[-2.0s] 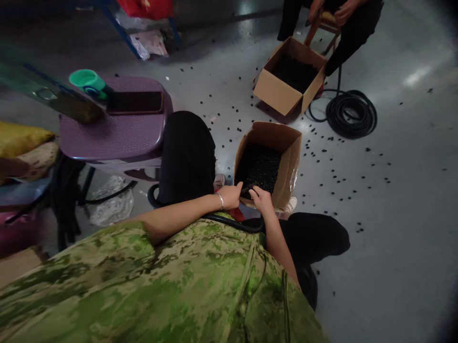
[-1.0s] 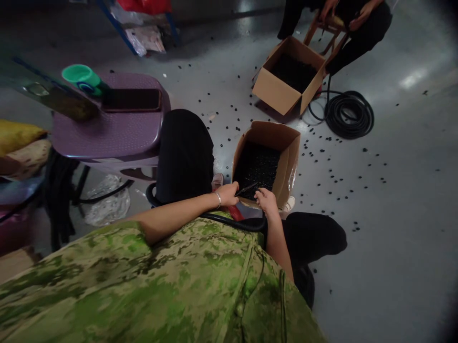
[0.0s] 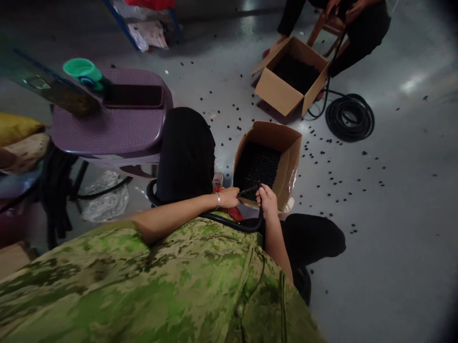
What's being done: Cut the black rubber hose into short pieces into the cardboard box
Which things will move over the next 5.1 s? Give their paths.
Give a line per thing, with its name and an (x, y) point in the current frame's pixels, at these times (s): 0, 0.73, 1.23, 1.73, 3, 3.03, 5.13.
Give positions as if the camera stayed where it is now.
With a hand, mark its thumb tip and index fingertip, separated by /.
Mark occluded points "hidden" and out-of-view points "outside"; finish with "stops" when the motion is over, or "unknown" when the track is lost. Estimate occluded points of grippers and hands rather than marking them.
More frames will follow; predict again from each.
left hand: (236, 203)/(238, 199) (237, 203)/(238, 200) (236, 202)/(238, 199) (236, 201)/(237, 199) (236, 205)/(237, 201) (237, 205)/(237, 201) (240, 196)/(240, 189)

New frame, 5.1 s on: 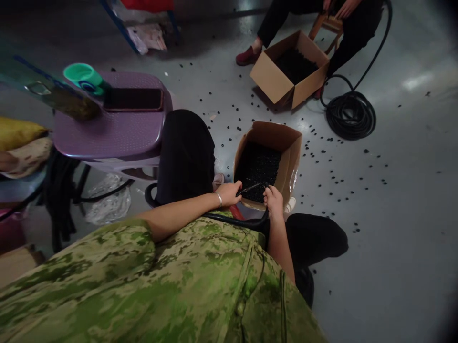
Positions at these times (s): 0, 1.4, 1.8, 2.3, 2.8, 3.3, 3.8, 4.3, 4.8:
left hand: (241, 196)/(241, 189) (234, 198)/(239, 192) (237, 200)/(238, 194) (240, 201)/(239, 199) (239, 201)/(238, 199) (238, 202)/(238, 200) (239, 197)/(242, 193) stops

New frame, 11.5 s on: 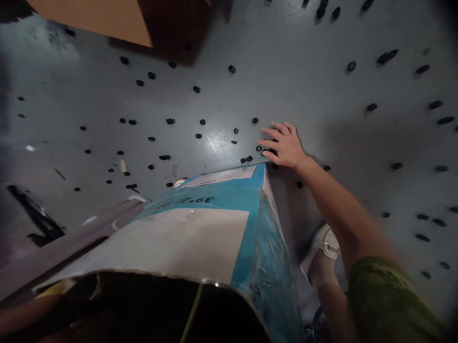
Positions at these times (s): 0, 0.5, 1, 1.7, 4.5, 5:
handful of short black hose pieces: (276, 152) (286, 150) hidden hidden hidden hidden
handful of short black hose pieces: (250, 157) (250, 157) (250, 157) (250, 157) (336, 163) (311, 217)
right hand: (265, 153)/(260, 143) (282, 155)/(278, 152) unknown

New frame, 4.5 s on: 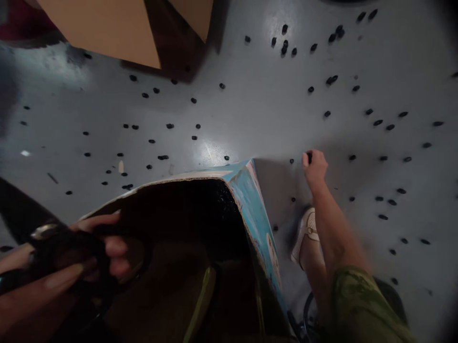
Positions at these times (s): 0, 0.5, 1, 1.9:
handful of short black hose pieces: (309, 157) (294, 207) (303, 205) hidden
right hand: (304, 157)/(305, 156) (294, 204)/(293, 201) (301, 199)/(303, 198) outside/(205, 317)

